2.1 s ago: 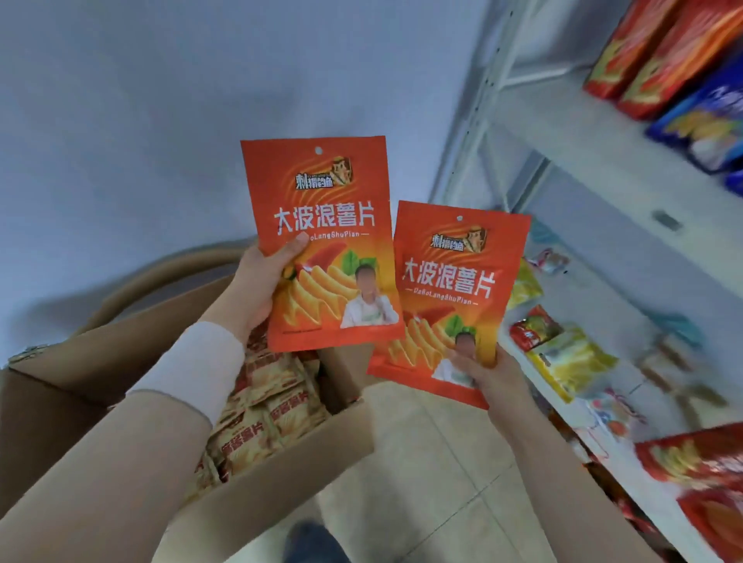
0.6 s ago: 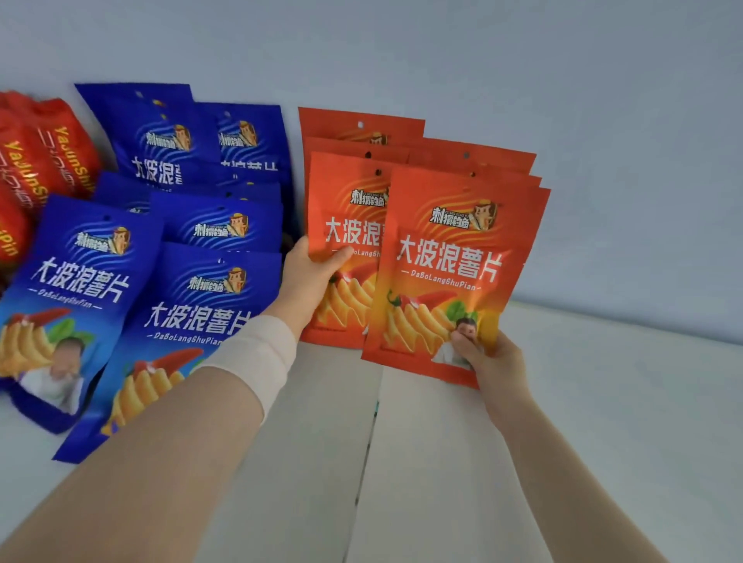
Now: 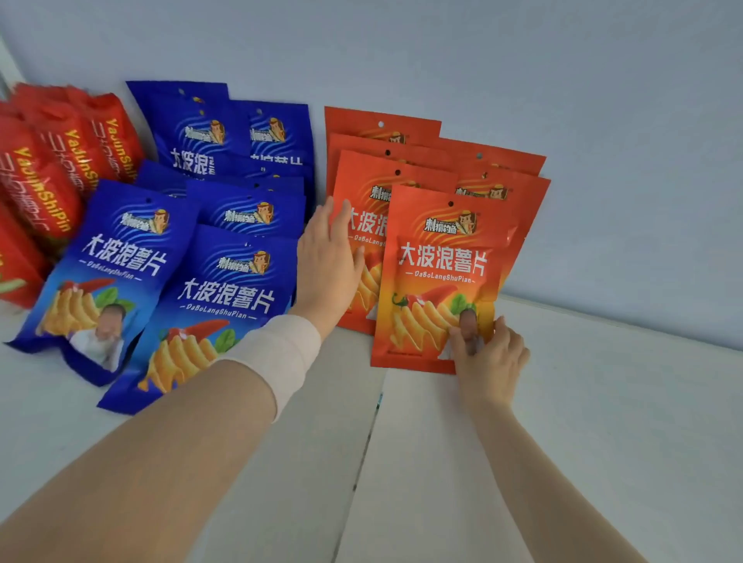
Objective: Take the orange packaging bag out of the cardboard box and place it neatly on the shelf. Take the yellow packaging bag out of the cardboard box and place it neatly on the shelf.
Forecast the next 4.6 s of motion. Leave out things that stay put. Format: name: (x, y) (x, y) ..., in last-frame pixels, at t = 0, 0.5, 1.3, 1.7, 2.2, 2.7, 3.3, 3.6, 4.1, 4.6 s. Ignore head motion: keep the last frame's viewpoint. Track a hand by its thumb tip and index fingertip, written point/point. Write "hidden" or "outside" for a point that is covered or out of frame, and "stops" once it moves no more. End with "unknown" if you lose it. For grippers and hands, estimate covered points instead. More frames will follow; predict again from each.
orange chip bag: (441, 279) (453, 302) stops
left hand: (360, 243)/(343, 198) outside/(54, 513) unknown
right hand: (453, 330)/(503, 319) outside/(249, 499) unknown

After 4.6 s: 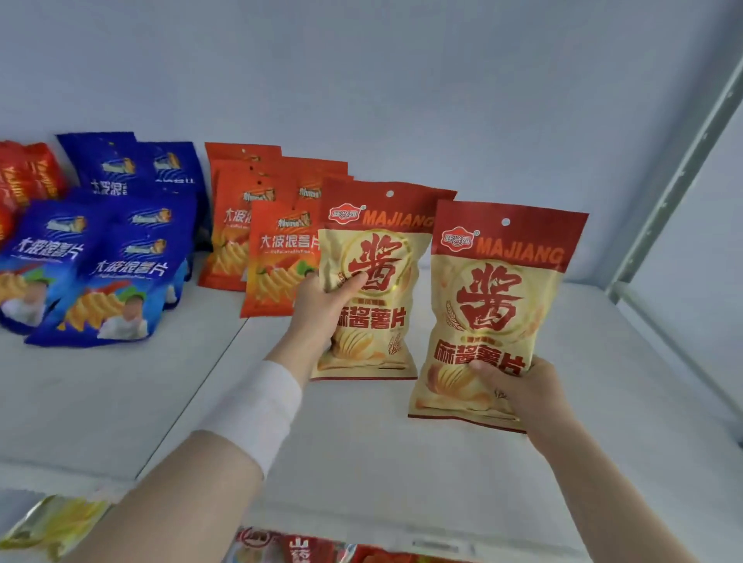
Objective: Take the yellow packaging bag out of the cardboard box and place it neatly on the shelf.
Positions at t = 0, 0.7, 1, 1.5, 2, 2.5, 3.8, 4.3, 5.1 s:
yellow Majiang chip bag: (371, 279) (389, 204) (382, 203) (380, 200) (383, 155) stops
yellow Majiang chip bag: (490, 313) (443, 209) (436, 207) (444, 167) stops
left hand: (366, 273)/(359, 264) (386, 212)/(384, 205) (380, 211)/(362, 209) (388, 241)/(360, 230) (260, 381)/(261, 356) unknown
right hand: (467, 361)/(479, 357) (429, 250)/(437, 245) (421, 250)/(429, 245) (432, 272)/(458, 254) (356, 383)/(360, 341) outside unknown

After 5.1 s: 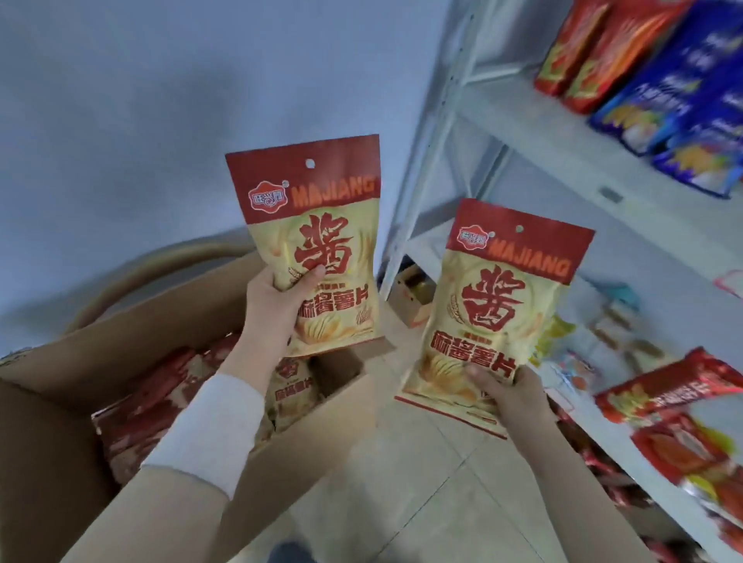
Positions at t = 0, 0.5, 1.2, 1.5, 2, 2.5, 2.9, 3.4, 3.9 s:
yellow Majiang chip bag: (319, 244) outside outside outside outside outside stops
yellow Majiang chip bag: (488, 316) outside outside outside outside outside stops
left hand: (325, 268)/(315, 256) outside outside outside outside outside outside (509, 335)/(504, 310) (167, 472)/(167, 454)
right hand: (460, 371)/(470, 363) outside outside outside outside outside outside (587, 361)/(582, 327) (304, 412)/(298, 380)

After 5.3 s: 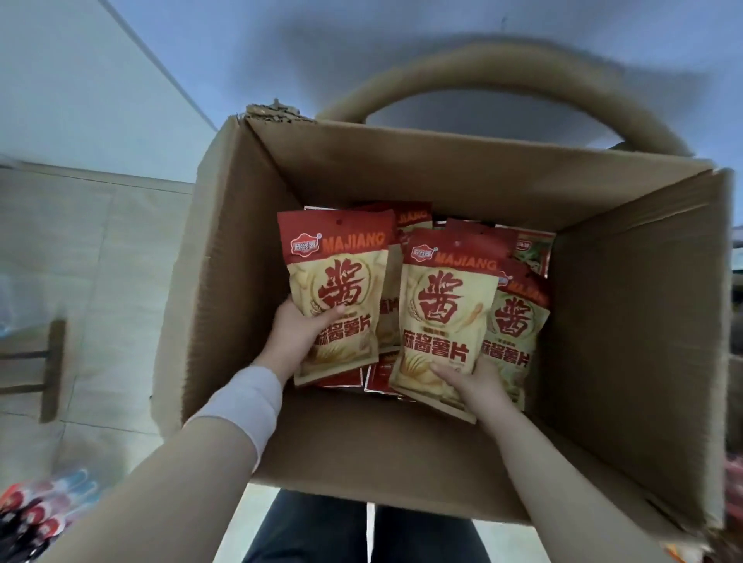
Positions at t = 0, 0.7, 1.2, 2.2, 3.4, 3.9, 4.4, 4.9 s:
yellow Majiang chip bag: (443, 319) outside hidden hidden hidden hidden hidden hidden
yellow Majiang chip bag: (391, 290) (391, 290) (391, 290) (391, 290) (391, 290) (391, 290) (391, 290) (375, 280)
right hand: (428, 365)/(439, 350) outside unknown

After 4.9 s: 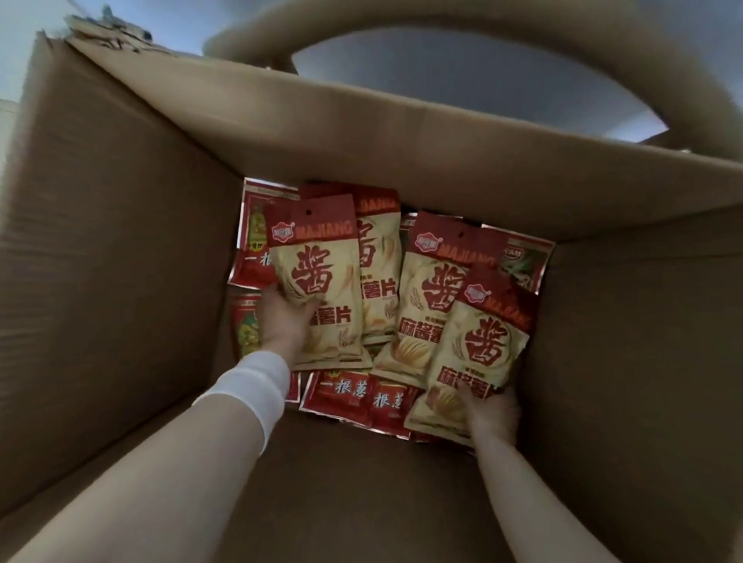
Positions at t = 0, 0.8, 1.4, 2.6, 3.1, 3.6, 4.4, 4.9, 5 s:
yellow Majiang chip bag: (319, 282) (292, 290) hidden hidden hidden hidden hidden hidden hidden
yellow Majiang chip bag: (476, 354) (511, 389) hidden hidden hidden hidden hidden hidden hidden
left hand: (325, 295)/(295, 286) (315, 312)/(292, 285) unknown
right hand: (455, 380)/(499, 386) (477, 447)/(492, 422) unknown

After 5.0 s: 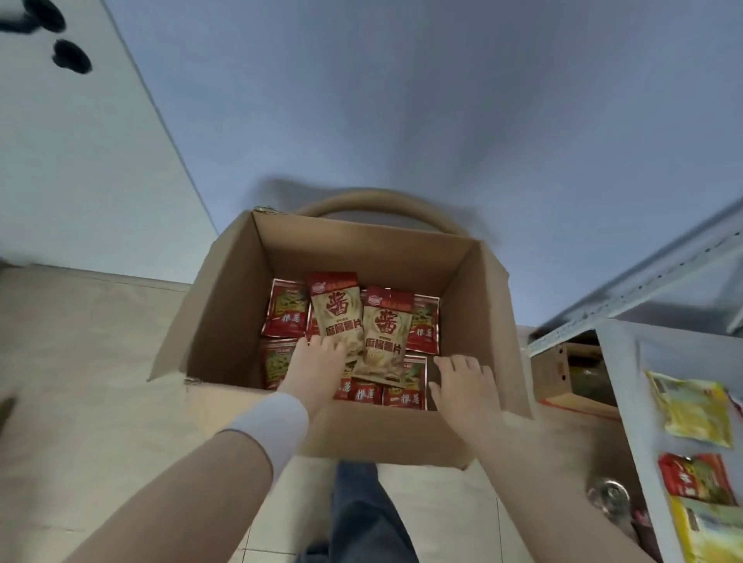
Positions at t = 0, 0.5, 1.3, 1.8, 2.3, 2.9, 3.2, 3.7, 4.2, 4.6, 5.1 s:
yellow Majiang chip bag: (338, 313) (339, 309) (329, 299) (386, 248) outside hidden hidden hidden hidden hidden hidden
yellow Majiang chip bag: (384, 334) (383, 322) (389, 327) (478, 316) outside hidden hidden hidden hidden hidden hidden
left hand: (334, 361)/(338, 345) (336, 333)/(319, 328) (333, 309)/(329, 305) (379, 259)/(377, 252) outside unknown
right hand: (429, 373)/(433, 350) (386, 360)/(401, 357) (378, 352)/(384, 350) (449, 354)/(463, 346) outside unknown

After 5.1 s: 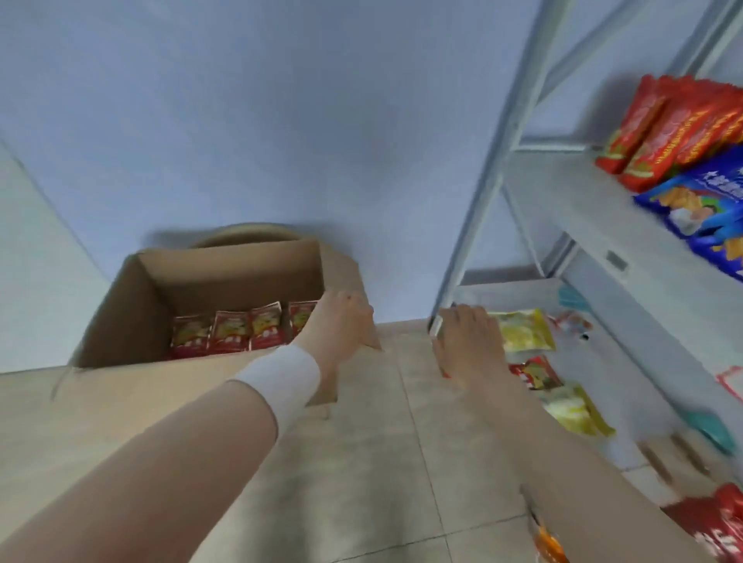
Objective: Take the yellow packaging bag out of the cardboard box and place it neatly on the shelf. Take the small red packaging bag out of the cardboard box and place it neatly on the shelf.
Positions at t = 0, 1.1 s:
left hand: (363, 328)/(360, 313) (184, 369)/(166, 371)
right hand: (436, 335)/(442, 312) (231, 374)/(257, 371)

